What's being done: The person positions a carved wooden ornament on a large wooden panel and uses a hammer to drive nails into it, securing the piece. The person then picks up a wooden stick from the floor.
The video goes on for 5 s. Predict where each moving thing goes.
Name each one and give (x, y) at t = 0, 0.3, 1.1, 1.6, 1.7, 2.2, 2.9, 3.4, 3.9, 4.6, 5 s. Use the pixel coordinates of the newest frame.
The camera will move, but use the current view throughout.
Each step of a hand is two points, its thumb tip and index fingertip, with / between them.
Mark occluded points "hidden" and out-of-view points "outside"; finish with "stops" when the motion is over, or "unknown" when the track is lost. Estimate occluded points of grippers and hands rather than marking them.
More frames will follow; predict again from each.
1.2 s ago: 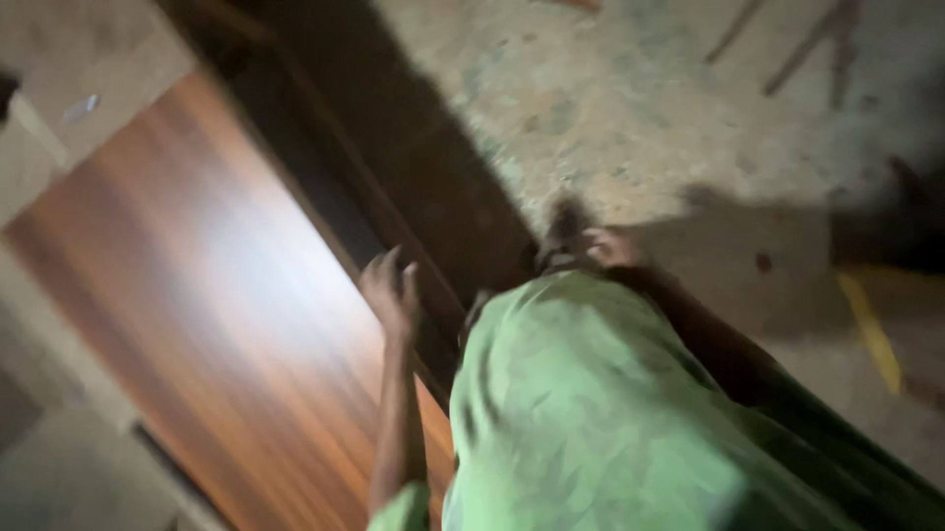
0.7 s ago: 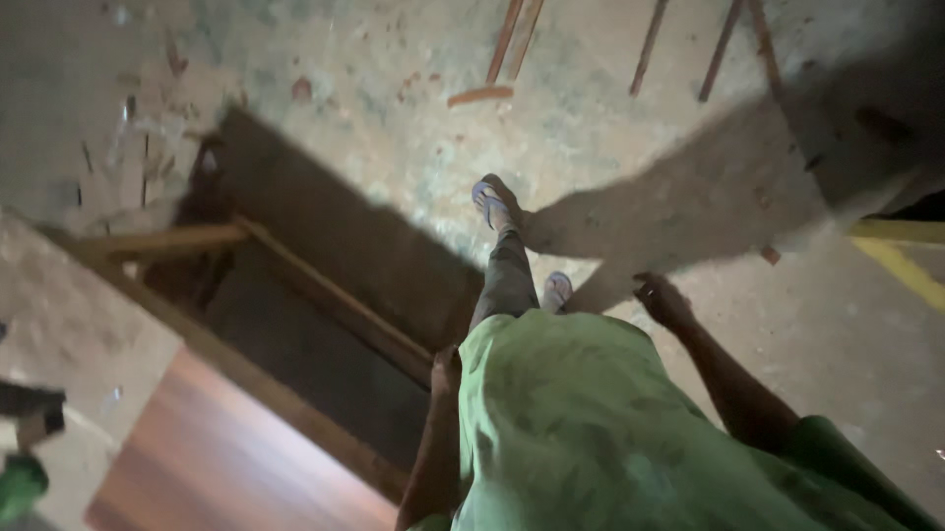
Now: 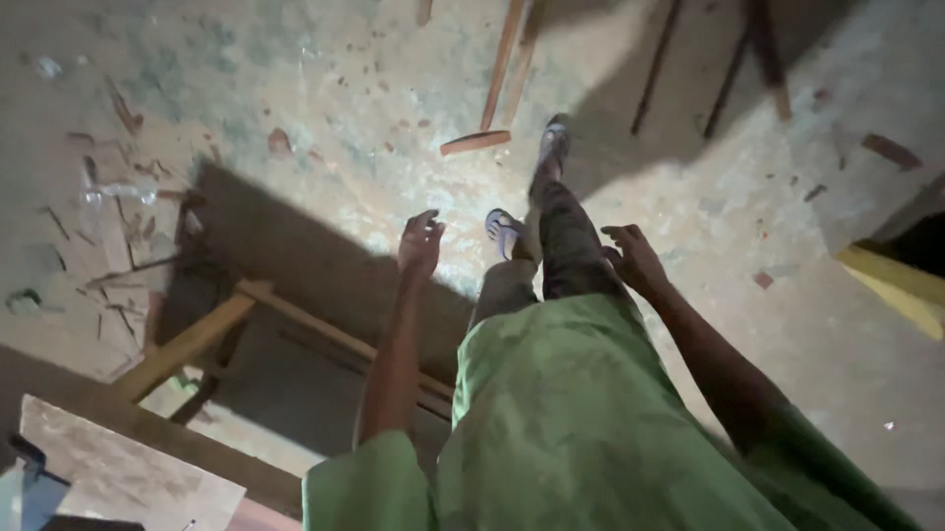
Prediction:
long thin wooden stick: (502, 62) (502, 62) (520, 20) (504, 39) (498, 68) (598, 159) (484, 351) (411, 530) outside outside outside
left hand: (439, 230)/(434, 216) (478, 184)/(473, 173) (492, 137)/(482, 133) (446, 303)/(434, 298) (450, 335)/(436, 327) (561, 428)/(547, 422) (626, 524)/outside outside outside outside outside
right hand: (607, 260)/(608, 240) (578, 224)/(578, 201) (581, 182)/(582, 163) (556, 210)/(558, 194) (542, 177)/(543, 161) (574, 199)/(585, 176) (492, 354)/(485, 329) (409, 517)/(386, 494) outside outside outside

